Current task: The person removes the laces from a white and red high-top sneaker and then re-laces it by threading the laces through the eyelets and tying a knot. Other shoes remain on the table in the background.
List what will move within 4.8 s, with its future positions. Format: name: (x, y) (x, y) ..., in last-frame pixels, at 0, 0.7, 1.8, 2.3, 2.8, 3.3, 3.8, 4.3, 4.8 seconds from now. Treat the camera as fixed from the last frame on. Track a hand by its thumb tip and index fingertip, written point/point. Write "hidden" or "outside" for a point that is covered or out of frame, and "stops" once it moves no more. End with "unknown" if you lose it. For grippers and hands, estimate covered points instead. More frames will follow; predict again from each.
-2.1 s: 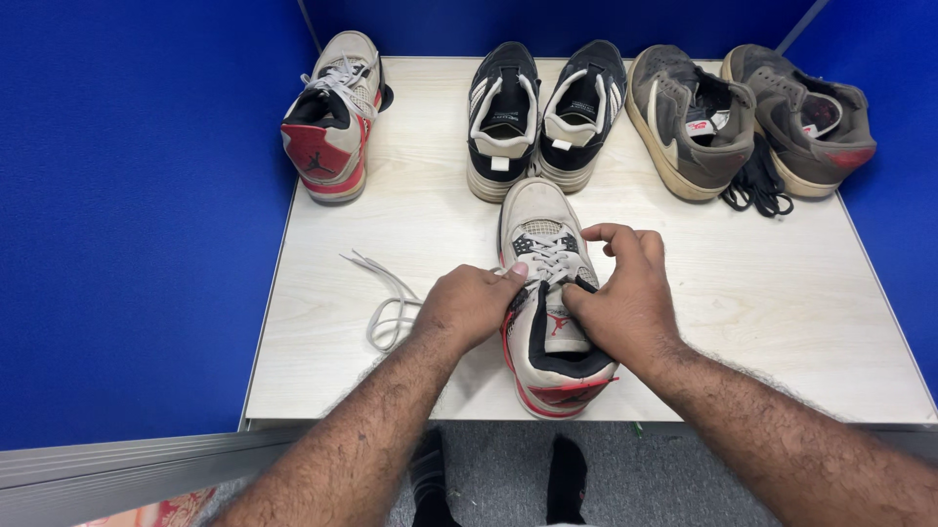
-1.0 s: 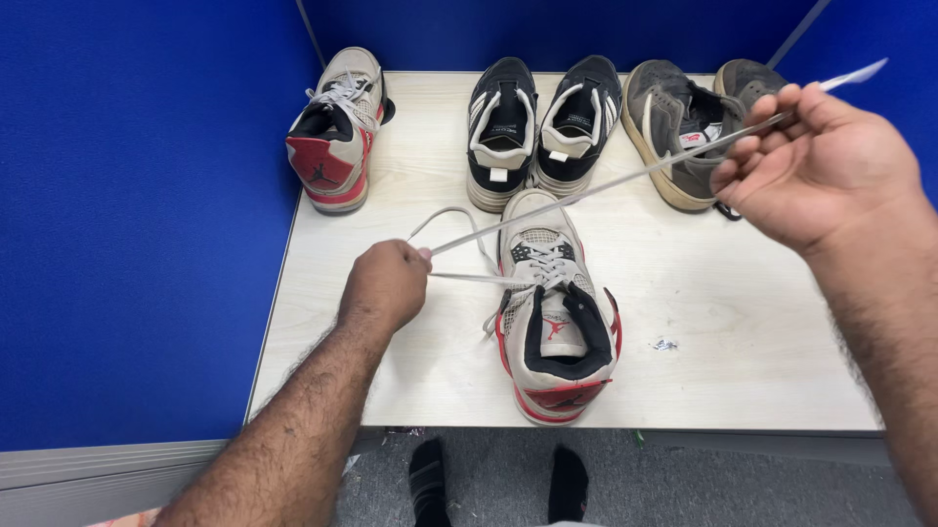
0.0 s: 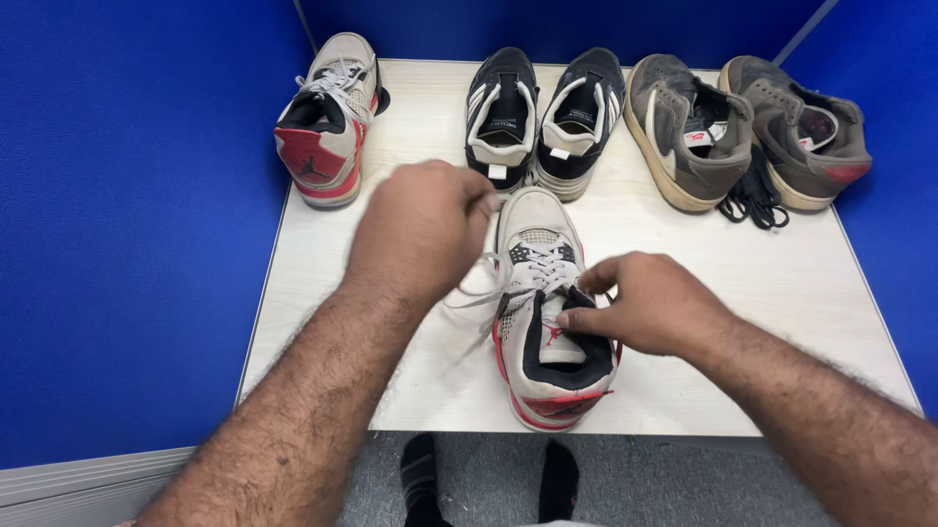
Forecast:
white and red high-top sneaker: (550, 310) (583, 329) (559, 317) (549, 317) (550, 314) (551, 312) (556, 308) (555, 306) (565, 311)
white shoelace: (516, 278) (580, 274) (568, 278) (540, 281) (547, 275) (544, 276) (542, 273) (557, 269) (646, 230)
left hand: (495, 196)/(491, 197) (589, 300)/(578, 299) (557, 284)/(526, 255) (507, 318)/(494, 313) (500, 311)/(499, 298) (493, 295)/(491, 301) (507, 286)/(480, 277) (561, 325)/(521, 291) (684, 249)/(667, 257)
right hand: (572, 311)/(591, 287) (612, 295)/(603, 309) (784, 229)/(781, 231) (609, 282)/(607, 284) (694, 259)/(693, 218) (615, 273)/(614, 285) (626, 302)/(605, 295) (667, 234)/(686, 252) (867, 87)/(743, 75)

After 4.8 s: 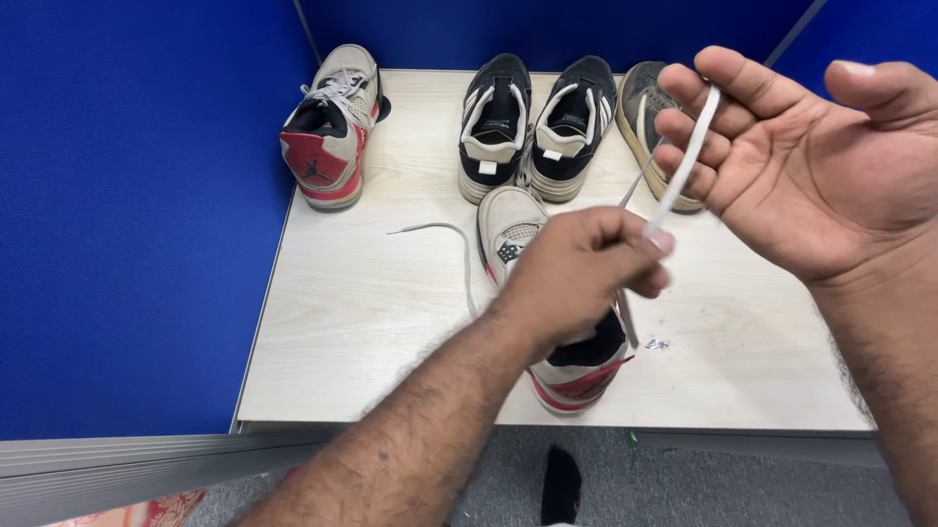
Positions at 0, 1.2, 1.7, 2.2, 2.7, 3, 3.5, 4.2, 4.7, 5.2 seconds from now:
white and red high-top sneaker: (554, 300) (554, 298) (545, 297) (535, 294) (535, 295) (540, 294) (547, 296) stops
white shoelace: (630, 220) (566, 269) (538, 268) (526, 269) (523, 269) (532, 267) stops
left hand: (666, 236)/(652, 247) (575, 282)/(498, 292) (529, 323)/(523, 322) (511, 325)/(509, 313) (515, 329)/(508, 310) (532, 325)/(519, 305) (527, 303)/(525, 302) (532, 300)/(540, 300) (494, 296)/(495, 305) (534, 289)/(538, 297)
right hand: (828, 76)/(717, 70) (620, 207)/(610, 206) (561, 306)/(562, 292) (530, 312)/(538, 304) (533, 315)/(537, 310) (542, 309)/(548, 303) (555, 307)/(556, 299) (551, 298)/(557, 293) (573, 302)/(568, 254) (542, 323)/(550, 287)

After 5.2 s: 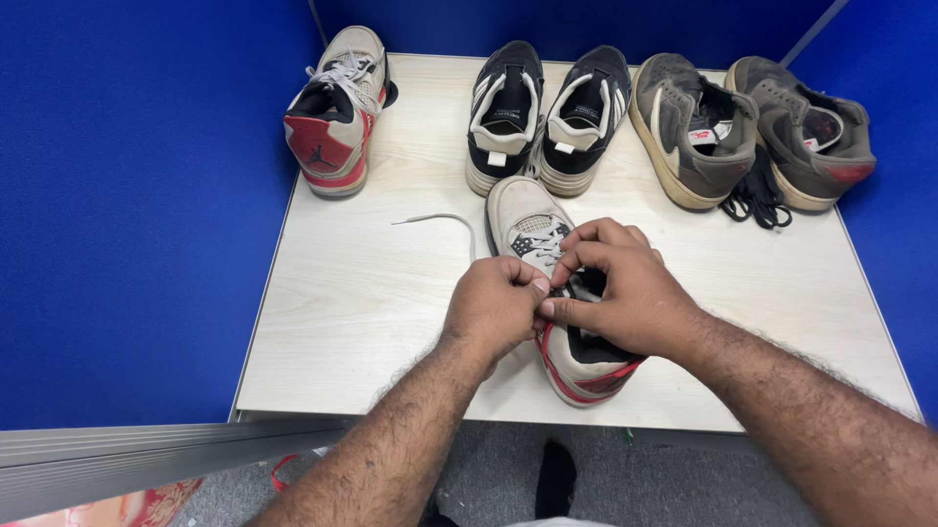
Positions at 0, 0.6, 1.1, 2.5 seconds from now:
white shoelace: (539, 255) (535, 272) (524, 271) (540, 258)
left hand: (541, 283)/(545, 291) (531, 284)/(537, 290) (483, 276)/(491, 280) (521, 272)/(514, 289)
right hand: (548, 318)/(557, 281) (534, 322)/(535, 278) (546, 310)/(544, 288) (553, 303)/(588, 296)

